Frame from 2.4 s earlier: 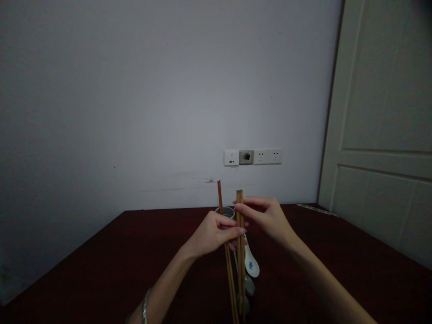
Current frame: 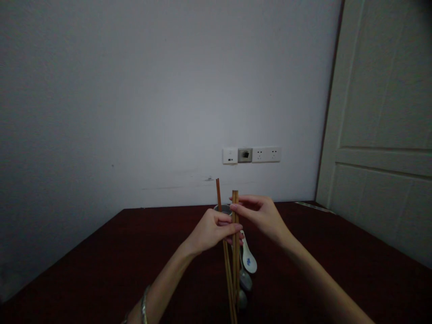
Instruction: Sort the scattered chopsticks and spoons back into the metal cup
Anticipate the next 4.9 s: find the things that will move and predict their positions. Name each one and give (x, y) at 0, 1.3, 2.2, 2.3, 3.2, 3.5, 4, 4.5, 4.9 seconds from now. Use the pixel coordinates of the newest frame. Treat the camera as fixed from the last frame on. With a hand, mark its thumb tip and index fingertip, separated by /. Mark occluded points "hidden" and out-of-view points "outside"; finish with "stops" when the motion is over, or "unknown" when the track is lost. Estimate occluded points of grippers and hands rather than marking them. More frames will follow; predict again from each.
pair of wooden chopsticks: (236, 247) (235, 244) (231, 242) (230, 242) (224, 182) (223, 192) (222, 200) stops
left hand: (243, 226)/(243, 237) (243, 226)/(243, 235) (238, 227)/(239, 234) (237, 228)/(239, 233) (187, 218)/(190, 223) stops
right hand: (233, 206)/(229, 205) (234, 206)/(232, 188) (230, 209)/(231, 208) (230, 209)/(230, 208) (222, 160)/(224, 160) (221, 172)/(222, 172) (220, 184)/(220, 184) stops

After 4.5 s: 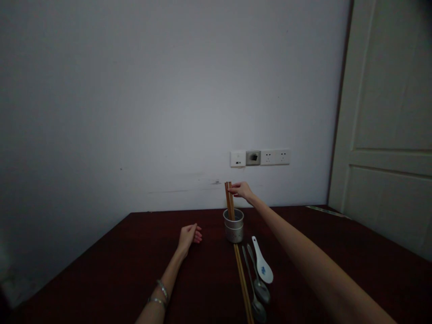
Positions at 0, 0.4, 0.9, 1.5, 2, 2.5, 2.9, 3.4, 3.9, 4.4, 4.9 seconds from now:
pair of wooden chopsticks: (232, 204) (232, 205) (232, 205) (244, 205) stops
pair of wooden chopsticks: (242, 281) (242, 281) (242, 281) (242, 281) (242, 281) (242, 281) (242, 281) (244, 290) (244, 291) (240, 290) (243, 262)
left hand: (198, 223)/(200, 230) (198, 223)/(200, 230) (198, 223)/(200, 230) (198, 223)/(200, 230) (200, 224)/(201, 231) (202, 227)/(203, 234) (218, 244)/(213, 251) (243, 262)/(237, 259) (244, 259)/(239, 256) (240, 253)/(238, 252) (243, 219)/(238, 222)
right hand: (228, 190)/(229, 191) (228, 191)/(229, 191) (228, 195)/(230, 193) (242, 195)/(243, 196) (282, 235)/(284, 228) (285, 238)/(284, 232) (285, 238)/(285, 233) (285, 239)/(285, 234) (285, 238)/(285, 233) (284, 239)/(284, 234) (267, 220)/(259, 217)

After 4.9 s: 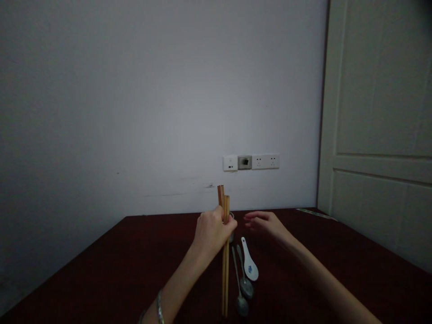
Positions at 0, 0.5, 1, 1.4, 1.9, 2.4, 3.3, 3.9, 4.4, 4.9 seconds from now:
pair of wooden chopsticks: (225, 257) (228, 258) (235, 259) (232, 261) (230, 259) (233, 260) (234, 264) (231, 261) (232, 263) (232, 264)
left hand: (228, 218)/(224, 220) (230, 219)/(225, 223) (236, 216)/(234, 211) (234, 215)/(233, 215) (234, 217)/(235, 215) (239, 220)/(241, 218) (238, 221)/(242, 221) (235, 217)/(236, 219) (235, 216)/(234, 215) (234, 216)/(232, 215)
right hand: (252, 219)/(246, 218) (223, 244)/(223, 244) (233, 253)/(226, 249) (231, 260)/(221, 247) (239, 207)/(231, 200) (236, 211)/(230, 211) (236, 211)/(230, 215) (238, 241)/(229, 235) (232, 249)/(224, 246) (229, 248)/(224, 247)

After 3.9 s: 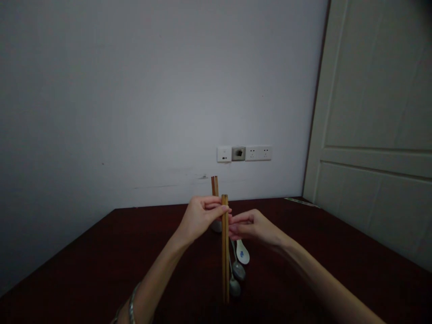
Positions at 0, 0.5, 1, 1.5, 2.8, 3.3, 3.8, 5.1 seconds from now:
pair of wooden chopsticks: (225, 249) (230, 254) (229, 252) (224, 213) (217, 192) (217, 194) (217, 195) (221, 194)
left hand: (231, 207)/(231, 209) (231, 205)/(229, 205) (230, 206)/(227, 205) (208, 197)/(210, 201) (188, 219)/(190, 223) (189, 219)/(191, 223) (189, 219)/(191, 223) (193, 223)/(193, 224)
right hand: (233, 230)/(224, 225) (227, 238)/(219, 236) (224, 237)/(219, 237) (228, 202)/(225, 202) (218, 190)/(218, 191) (218, 196)/(218, 196) (218, 198)/(219, 196) (262, 226)/(260, 223)

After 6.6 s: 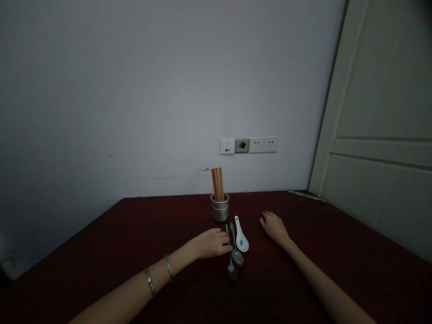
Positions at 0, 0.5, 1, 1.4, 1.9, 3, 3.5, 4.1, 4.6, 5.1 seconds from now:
round-bowled metal spoon: (230, 252) (227, 250) (223, 207) (227, 200) (228, 204) (232, 210) (227, 174) (217, 186) (214, 189) (214, 191)
left hand: (228, 250)/(231, 250) (224, 250)/(227, 250) (223, 208)/(227, 205) (229, 201)/(229, 201) (230, 204)/(229, 204) (234, 214)/(235, 215) (219, 206)/(208, 193) (224, 207)/(211, 194) (224, 210)/(219, 199) (224, 210)/(220, 199)
right hand: (263, 219)/(261, 215) (262, 218)/(261, 215) (262, 218)/(261, 215) (262, 218)/(261, 215) (263, 216)/(261, 210) (230, 205)/(230, 208) (226, 168)/(228, 171) (215, 179)/(218, 180) (213, 190)/(215, 190) (214, 192)/(217, 189)

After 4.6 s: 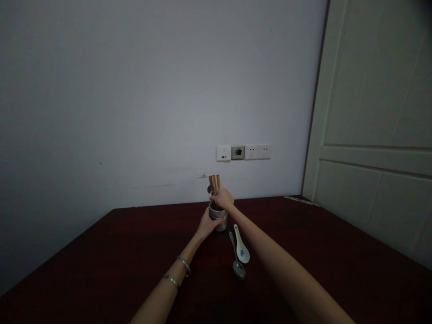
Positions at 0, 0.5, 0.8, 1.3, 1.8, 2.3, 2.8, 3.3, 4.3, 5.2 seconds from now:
left hand: (223, 218)/(217, 207) (223, 219)/(218, 208) (223, 219)/(218, 207) (222, 219)/(218, 207) (222, 219)/(217, 205) (223, 219)/(217, 205) (220, 221)/(212, 204) (207, 210)/(199, 199) (231, 249)/(237, 249) (232, 254)/(236, 254)
right hand: (211, 199)/(213, 198) (212, 200)/(215, 197) (212, 200)/(215, 196) (212, 200)/(214, 196) (226, 196)/(228, 200) (246, 212)/(247, 216) (249, 218)/(250, 222) (249, 221)/(249, 225) stops

